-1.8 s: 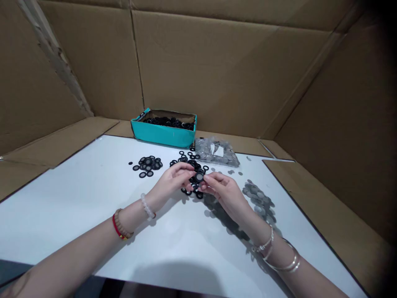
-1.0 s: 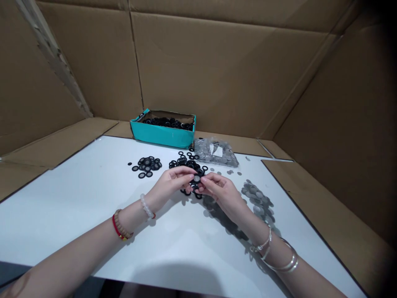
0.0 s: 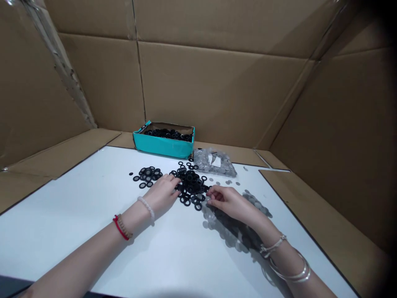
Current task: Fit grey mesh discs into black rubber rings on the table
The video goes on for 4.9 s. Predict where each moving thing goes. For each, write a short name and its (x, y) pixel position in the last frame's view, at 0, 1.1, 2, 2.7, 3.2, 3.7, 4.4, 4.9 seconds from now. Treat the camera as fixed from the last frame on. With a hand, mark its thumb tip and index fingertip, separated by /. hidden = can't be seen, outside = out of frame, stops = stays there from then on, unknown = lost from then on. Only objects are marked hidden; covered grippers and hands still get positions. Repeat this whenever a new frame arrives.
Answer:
grey mesh disc: (208, 199) (198, 194) (198, 192) (199, 195) (199, 195) (199, 195) stops
left hand: (180, 190)/(183, 184) (194, 187)/(195, 191) (199, 193)/(198, 193) (201, 194)/(198, 197) (202, 195)/(199, 198) (200, 191)/(198, 192) (196, 189)/(195, 189) (198, 195)/(197, 195)
right hand: (209, 201)/(208, 199) (200, 191)/(198, 187) (200, 190)/(201, 193) (203, 192)/(206, 200) (203, 193)/(205, 201) (201, 194)/(208, 202) (197, 195)/(197, 195) (198, 198)/(203, 205)

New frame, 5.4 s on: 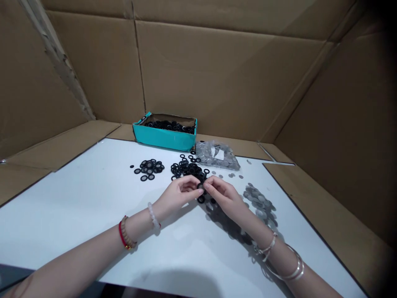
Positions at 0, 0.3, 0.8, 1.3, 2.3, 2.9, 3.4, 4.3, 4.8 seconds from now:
left hand: (207, 191)/(204, 190) (204, 189)/(202, 192) (198, 194)/(201, 197) (202, 193)/(199, 194) (203, 188)/(200, 186) (203, 190)/(201, 180) (202, 190)/(201, 185) (203, 193)/(200, 186) (204, 192)/(207, 182)
right hand: (207, 184)/(207, 193) (205, 186)/(205, 192) (202, 197)/(208, 205) (206, 193)/(211, 204) (205, 188)/(205, 190) (204, 190)/(207, 193) (204, 191)/(209, 200) (204, 191)/(208, 201) (208, 184)/(212, 196)

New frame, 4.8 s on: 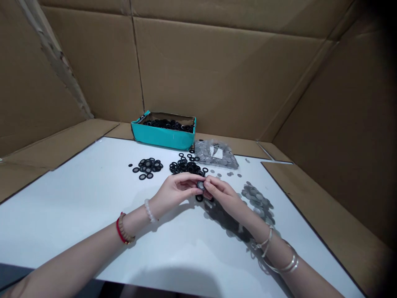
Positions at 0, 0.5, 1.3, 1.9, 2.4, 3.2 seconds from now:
left hand: (202, 191)/(205, 180) (201, 191)/(202, 179) (199, 185)/(198, 182) (198, 182)/(196, 180) (200, 185)/(197, 186) (199, 181)/(199, 178)
right hand: (206, 182)/(210, 195) (204, 183)/(208, 196) (201, 186)/(202, 190) (200, 186)/(200, 188) (198, 187)/(200, 189) (204, 181)/(202, 187)

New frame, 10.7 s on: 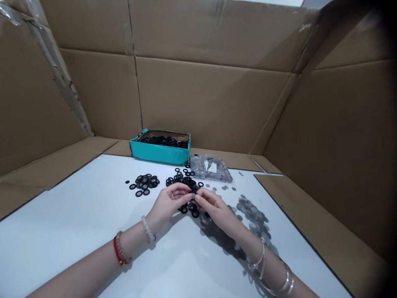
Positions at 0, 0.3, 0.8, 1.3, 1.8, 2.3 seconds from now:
right hand: (197, 195)/(201, 204) (198, 194)/(201, 205) (193, 197)/(199, 202) (194, 198)/(194, 202) stops

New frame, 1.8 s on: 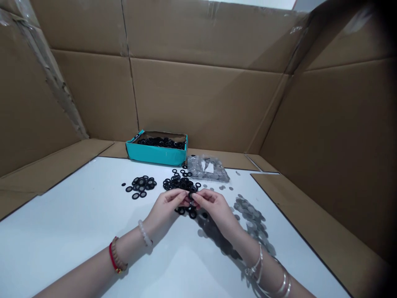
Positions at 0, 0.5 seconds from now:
left hand: (188, 194)/(191, 196) (190, 202)/(190, 197)

